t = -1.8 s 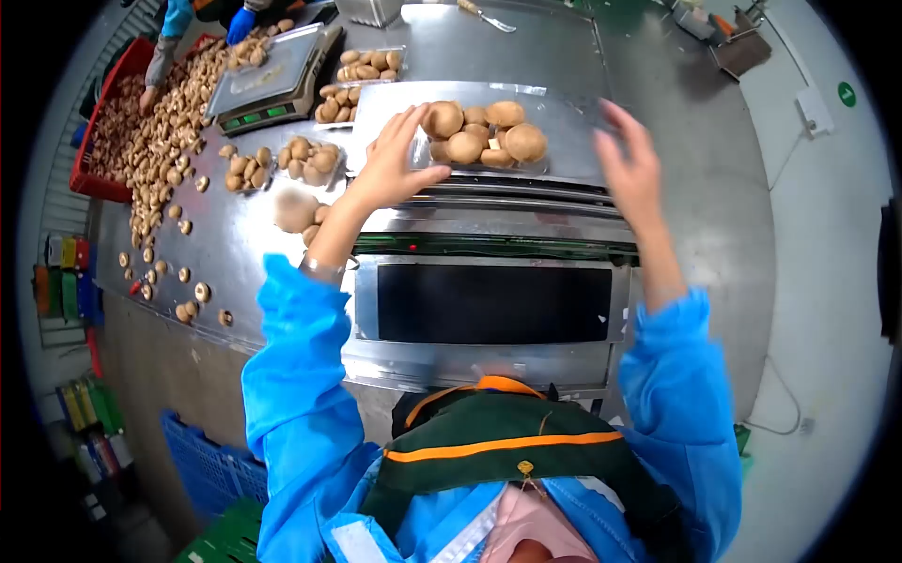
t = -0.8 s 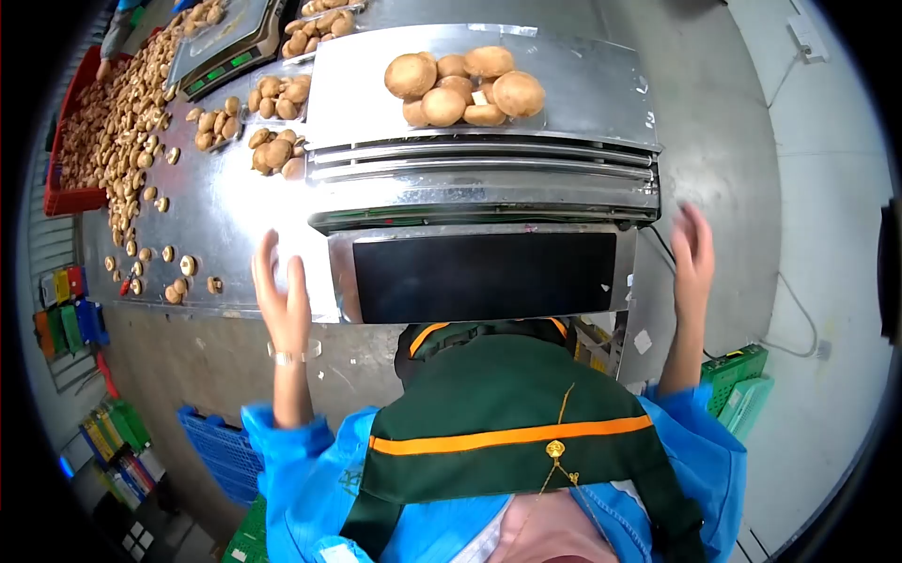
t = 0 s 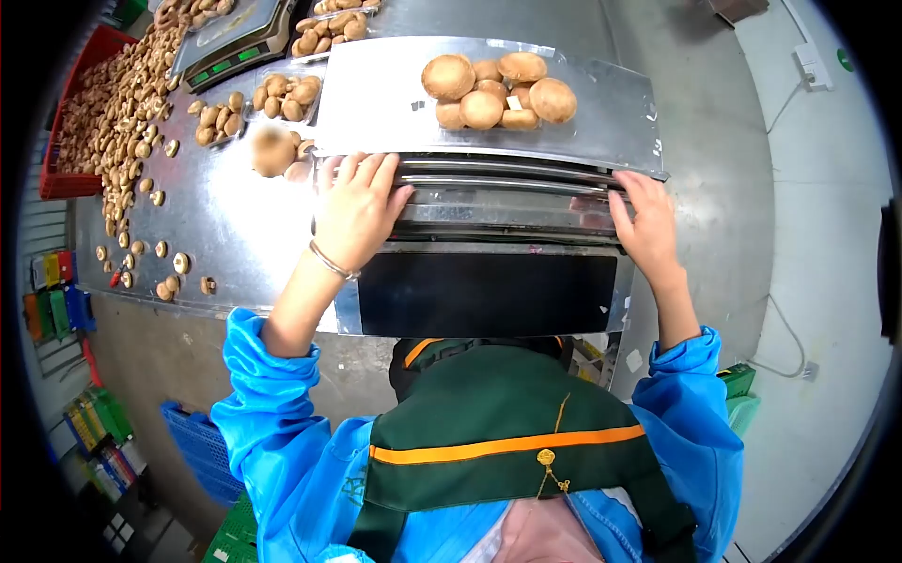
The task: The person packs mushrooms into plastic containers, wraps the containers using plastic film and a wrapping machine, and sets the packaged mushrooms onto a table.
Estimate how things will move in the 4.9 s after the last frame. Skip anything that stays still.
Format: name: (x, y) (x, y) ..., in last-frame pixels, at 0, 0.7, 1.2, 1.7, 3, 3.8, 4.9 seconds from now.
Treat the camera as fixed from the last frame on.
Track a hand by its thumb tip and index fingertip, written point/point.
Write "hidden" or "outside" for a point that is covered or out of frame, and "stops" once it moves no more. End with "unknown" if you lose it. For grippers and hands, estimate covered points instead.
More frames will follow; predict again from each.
clear plastic container of brown mushrooms: (498, 91) (500, 89) (478, 306) (484, 296) stops
yellow roll of plastic film: hidden hidden hidden hidden (475, 96) (450, 99) hidden
crumpled strip of clear plastic film: hidden hidden hidden hidden hidden (438, 138) (546, 254)
left hand: (404, 188)/(397, 160) (423, 107)/(421, 71) (408, 321)/(404, 285) (324, 160)/(317, 149) (282, 42)/(278, 38) (282, 43)/(277, 37) (494, 264)/(519, 249)
right hand: (617, 198)/(619, 182) (584, 112)/(569, 96) (549, 328)/(542, 314) (673, 175)/(668, 178) (426, 137)/(414, 138) (451, 146)/(450, 141) (705, 194)/(695, 192)

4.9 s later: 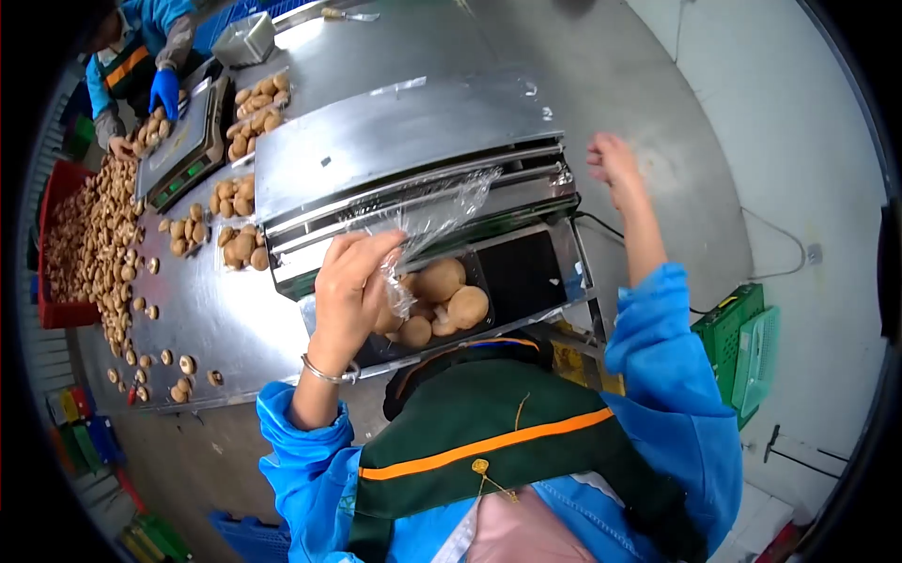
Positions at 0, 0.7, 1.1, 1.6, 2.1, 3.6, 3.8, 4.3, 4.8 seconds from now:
clear plastic container of brown mushrooms: (430, 301) (430, 301) (430, 301) (430, 301) (430, 301) (596, 281) (527, 178) (393, 131) (393, 131)
crumpled strip of clear plastic film: (423, 232) (429, 235) (410, 223) (334, 234) (398, 251) (458, 276) (479, 285) (511, 272) (543, 308)
left hand: (386, 255)/(397, 235) (405, 290)/(407, 265) (373, 269)/(369, 250) (249, 222)/(261, 222) (347, 276)/(318, 225) (437, 311)/(446, 294) (473, 330)/(483, 315) (513, 326)/(522, 314) (548, 330)/(551, 326)
right hand: (593, 133)/(587, 137) (527, 203)/(527, 166) (526, 163)/(525, 124) (416, 208)/(399, 199) (428, 256)/(406, 246) (644, 314)/(644, 307) (595, 204)/(594, 194) (485, 153)/(495, 147) (545, 284)/(553, 284)

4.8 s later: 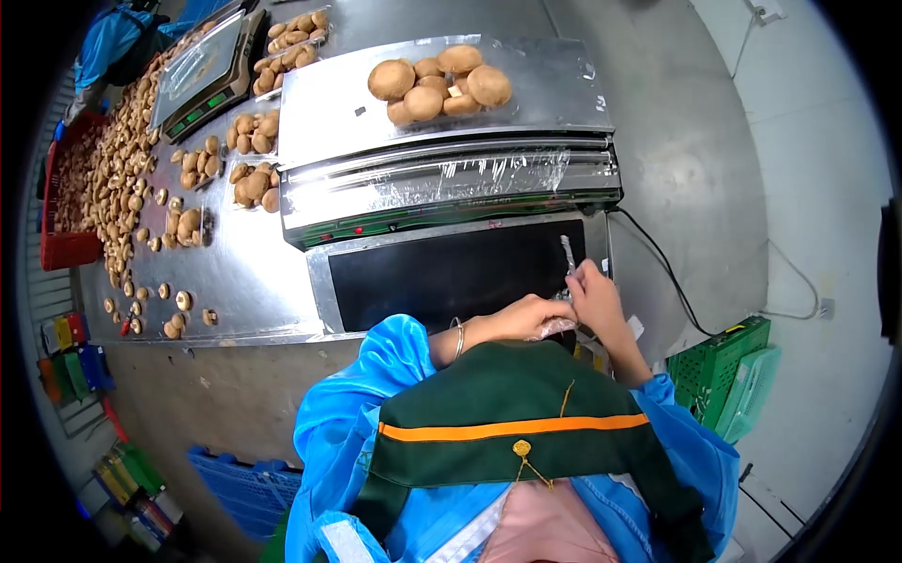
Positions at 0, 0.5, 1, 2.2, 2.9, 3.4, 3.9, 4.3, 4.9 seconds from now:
clear plastic container of brown mushrooms: (440, 86) (440, 86) (455, 91) (446, 77) (465, 103) (493, 254) (476, 283) (462, 330) (480, 385)
crumpled strip of clear plastic film: (564, 303) (273, 395) hidden hidden hidden hidden hidden hidden hidden
sheet of clear plastic film: hidden hidden hidden (452, 211) (460, 99) (473, 238) (463, 281) (455, 329) (476, 378)
left hand: (566, 328)/(569, 324) (359, 401)/(339, 356) (447, 112)/(396, 73) (274, 213)/(280, 233) (394, 52)/(416, 63) (379, 201)/(408, 193) (375, 280)/(389, 293) (326, 328)/(338, 334) (469, 351)/(481, 352)
right hand: (570, 277)/(578, 278) (568, 126)/(568, 107) (482, 94)/(478, 57) (684, 213)/(692, 234) (508, 48)/(498, 66) (578, 200)/(555, 192) (553, 263)/(544, 278) (592, 303)/(591, 326) (506, 359)/(499, 343)

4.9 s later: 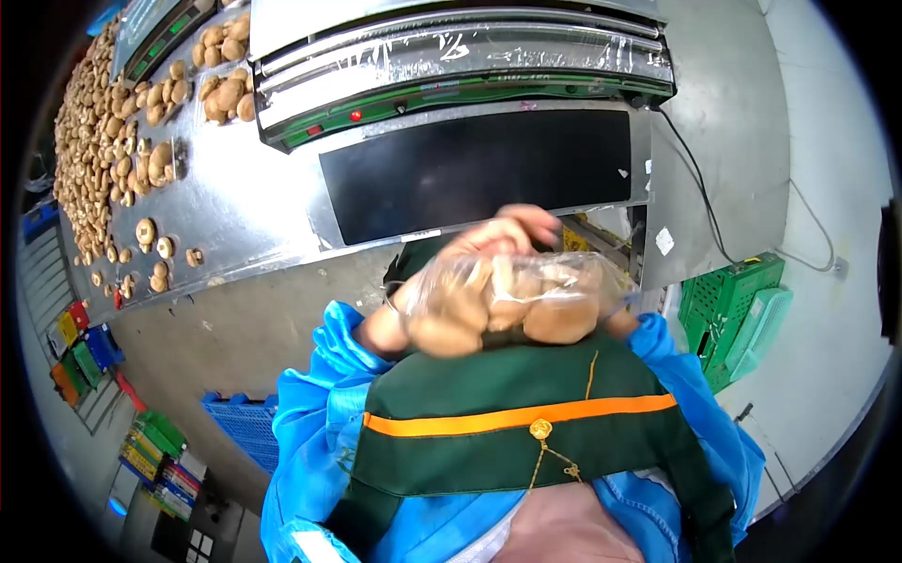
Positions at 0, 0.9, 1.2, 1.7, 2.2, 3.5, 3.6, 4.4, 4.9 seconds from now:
clear plastic container of brown mushrooms: (510, 300) (588, 86) (625, 86) (663, 110) hidden (759, 92) (765, 82) (770, 56) (772, 41)
sheet of clear plastic film: (510, 293) (612, 86) (653, 90) (711, 126) hidden (771, 94) (775, 82) hidden hidden
left hand: (505, 259)/(516, 260) (521, 117)/(502, 53) unknown
right hand: (546, 269)/(534, 250) (649, 129)/(602, 88) (666, 155)/(675, 89) (742, 191)/(722, 102) unknown

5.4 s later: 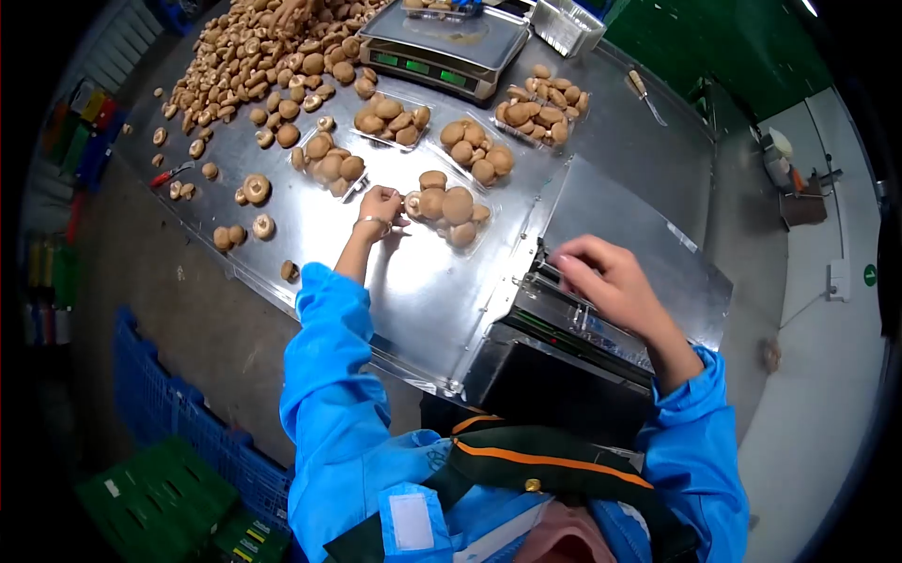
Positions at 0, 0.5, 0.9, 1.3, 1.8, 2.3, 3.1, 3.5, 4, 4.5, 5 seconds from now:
clear plastic container of brown mushrooms: (447, 207) (567, 176) (676, 289) (676, 289) (676, 289) (675, 292) (606, 401) (576, 436) (533, 465) (578, 473) (656, 460)
sheet of clear plastic film: hidden hidden (651, 357) (646, 356) (738, 354) (682, 298) (607, 403) (586, 439) (547, 462) (601, 469) (681, 455)
left hand: (400, 198)/(398, 197) (504, 159)/(498, 156) (649, 298)/(637, 275) (613, 324)/(593, 319) (688, 239)/(717, 247) (686, 254)/(673, 258) (560, 368)/(554, 372) (503, 373)/(506, 385) (551, 458)/(561, 455) (633, 460)/(639, 448) (648, 473)/(670, 426)
right hand: (569, 262)/(560, 261) (630, 210)/(618, 198) (718, 325)/(717, 316) (679, 362)/(683, 367) (790, 375)/(796, 368) (718, 284)/(699, 275) (656, 411)/(639, 406) (655, 446)/(649, 459) (546, 470)/(542, 466) (630, 481)/(604, 467) (697, 481)/(699, 450)

